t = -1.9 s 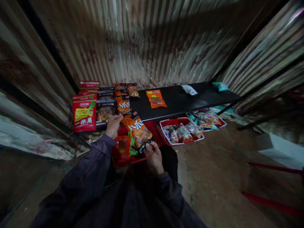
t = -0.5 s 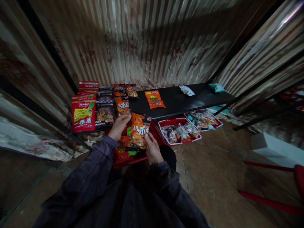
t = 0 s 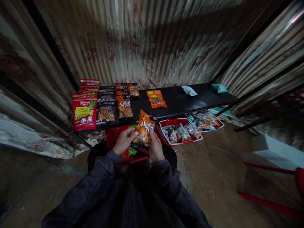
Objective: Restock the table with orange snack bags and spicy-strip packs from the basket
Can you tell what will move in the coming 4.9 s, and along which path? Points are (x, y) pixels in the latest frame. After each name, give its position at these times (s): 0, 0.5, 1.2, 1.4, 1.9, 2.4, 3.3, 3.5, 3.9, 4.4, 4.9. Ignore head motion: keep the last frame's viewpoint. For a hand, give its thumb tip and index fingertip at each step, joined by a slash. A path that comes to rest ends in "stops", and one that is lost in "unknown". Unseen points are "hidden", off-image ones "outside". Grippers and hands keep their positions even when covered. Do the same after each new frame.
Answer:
orange and black snack bag: (145, 129) (145, 127) (142, 129) (143, 129) (141, 131) (140, 133) (134, 135) stops
left hand: (140, 133)/(138, 130) (137, 136)/(136, 132) (132, 137)/(133, 129) (132, 139)/(138, 128) (133, 138)/(138, 129) (138, 135)/(138, 130) (132, 133)/(130, 129) (132, 133)/(131, 129) (127, 123)/(126, 122) (129, 123)/(128, 120) (129, 120)/(127, 118)
right hand: (151, 131)/(148, 130) (150, 129)/(149, 130) (148, 130)/(148, 129) (147, 131)/(147, 130) (144, 133)/(146, 129) (145, 135)/(145, 129) (146, 138)/(145, 135) (144, 141)/(143, 136) (144, 144)/(144, 137) (144, 147)/(144, 140) (145, 147)/(145, 140)

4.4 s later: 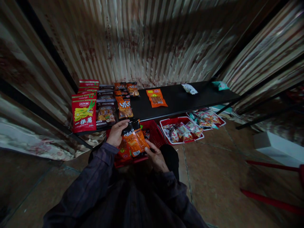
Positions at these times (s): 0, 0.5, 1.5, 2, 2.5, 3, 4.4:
orange and black snack bag: (135, 139) (135, 137) (140, 130) (142, 128) (141, 129) (141, 130) (142, 131)
left hand: (129, 124)/(128, 121) (129, 121)/(127, 118) (139, 130)/(138, 125) (142, 136)/(140, 127) (141, 138)/(139, 129) (141, 141)/(140, 129) (147, 154)/(145, 137)
right hand: (145, 148)/(145, 141) (146, 148)/(146, 141) (148, 144)/(150, 136) (148, 143)/(151, 135) (148, 143)/(153, 131) (150, 147)/(147, 132) (145, 140)/(143, 133)

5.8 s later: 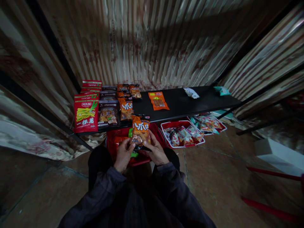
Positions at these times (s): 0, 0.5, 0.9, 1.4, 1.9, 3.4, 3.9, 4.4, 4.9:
orange and black snack bag: (141, 132) (142, 130) (143, 127) (145, 121) (147, 111) (139, 93) stops
left hand: (137, 143)/(134, 139) (137, 143)/(134, 137) (139, 141)/(136, 133) (140, 134)/(138, 127) (142, 125)/(141, 119) (142, 103)/(137, 99) (142, 102)/(136, 98) (141, 99)/(134, 94) (140, 101)/(134, 96)
right hand: (145, 142)/(148, 129) (146, 141)/(150, 128) (148, 138)/(150, 126) (150, 130)/(152, 121) (152, 119)/(152, 113) (142, 100)/(143, 96) (142, 99)/(144, 96) unknown

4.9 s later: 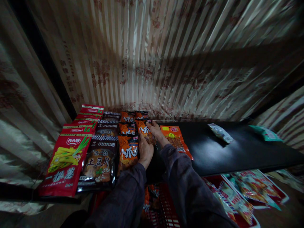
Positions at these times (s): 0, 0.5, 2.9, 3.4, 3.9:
left hand: (147, 141)/(140, 130) (148, 139)/(140, 127) (119, 112)/(123, 115) (118, 127)/(119, 124) (123, 143)/(119, 135)
right hand: (147, 123)/(147, 122) (148, 123)/(148, 122) (132, 107)/(130, 109) unknown

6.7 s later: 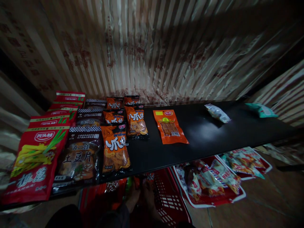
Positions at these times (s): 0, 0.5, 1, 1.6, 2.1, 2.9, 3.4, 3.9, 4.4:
orange and black snack bag: (140, 182) (141, 184) (129, 216) outside outside outside outside outside outside
left hand: (140, 189)/(138, 178) (134, 198)/(133, 188) outside/(123, 215) outside/(109, 222) outside outside outside outside (83, 203)/(88, 198)

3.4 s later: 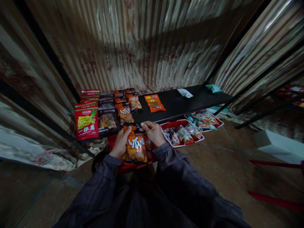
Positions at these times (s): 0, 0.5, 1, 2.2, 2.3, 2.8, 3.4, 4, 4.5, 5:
orange and black snack bag: (135, 144) (136, 142) (133, 131) (134, 126) (135, 126) (137, 126) (134, 127) (135, 127) (134, 126) (132, 129)
left hand: (132, 126)/(133, 127) (133, 123)/(133, 125) (124, 115)/(124, 119) (125, 115)/(125, 117) (126, 116)/(124, 116) (133, 114)/(132, 115) (127, 113)/(128, 117) (123, 112)/(126, 115) (122, 114)/(125, 114) (120, 118)/(123, 116)
right hand: (141, 124)/(140, 127) (143, 121)/(143, 126) (142, 128)/(139, 127) (139, 140)/(141, 138) (140, 139)/(142, 138) (142, 140)/(144, 132) (145, 144)/(139, 134) (145, 144)/(140, 135) (144, 146)/(140, 145) (148, 138)/(149, 138)

